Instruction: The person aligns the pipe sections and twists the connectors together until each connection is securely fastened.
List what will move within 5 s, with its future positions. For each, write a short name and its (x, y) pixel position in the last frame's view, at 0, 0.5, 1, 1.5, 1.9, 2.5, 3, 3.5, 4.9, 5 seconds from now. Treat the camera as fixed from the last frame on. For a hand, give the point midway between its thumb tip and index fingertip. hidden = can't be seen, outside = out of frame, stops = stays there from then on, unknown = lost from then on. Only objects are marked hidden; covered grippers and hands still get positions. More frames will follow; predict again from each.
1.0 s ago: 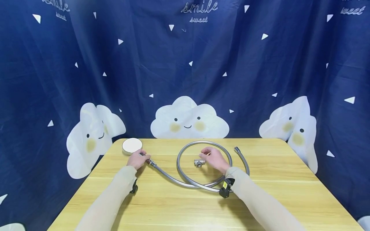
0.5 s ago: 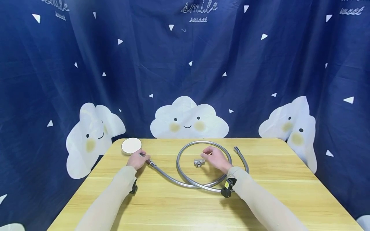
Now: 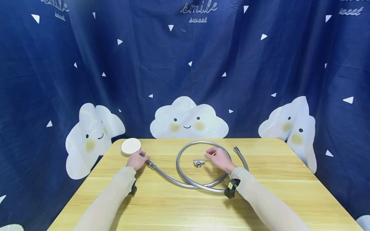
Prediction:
left hand: (145, 157) (148, 153) (161, 149) (173, 149) (178, 150) (184, 153) (187, 154) (192, 156) (199, 165) (199, 165)
right hand: (205, 155) (209, 154) (216, 153) (224, 152) (231, 153) (239, 155) (242, 159) stops

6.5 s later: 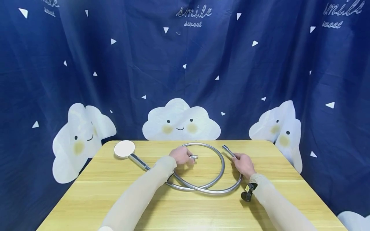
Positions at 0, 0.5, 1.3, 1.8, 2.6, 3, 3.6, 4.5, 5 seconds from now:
right hand: (233, 156) (231, 156) (227, 154) (224, 152) (221, 150) (221, 150) (218, 149) (211, 151) (208, 153)

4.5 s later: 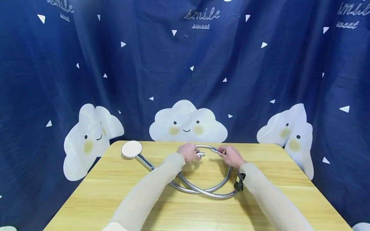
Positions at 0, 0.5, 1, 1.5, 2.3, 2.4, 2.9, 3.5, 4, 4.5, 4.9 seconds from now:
right hand: (217, 154) (214, 156) (213, 157) (212, 157) (211, 157) (211, 157) (209, 157) stops

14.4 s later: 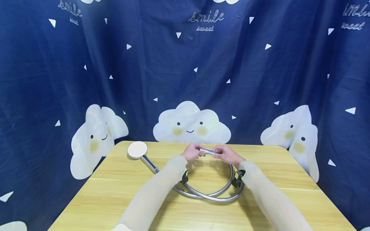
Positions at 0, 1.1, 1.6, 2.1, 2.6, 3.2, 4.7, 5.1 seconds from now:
small chrome T-shaped valve connector: (204, 151) (204, 152) (205, 151) (205, 151) (206, 149) (208, 147) (220, 147) (224, 148)
right hand: (212, 155) (211, 155) (212, 155) (212, 155) (213, 154) (217, 153) (228, 155) (231, 157)

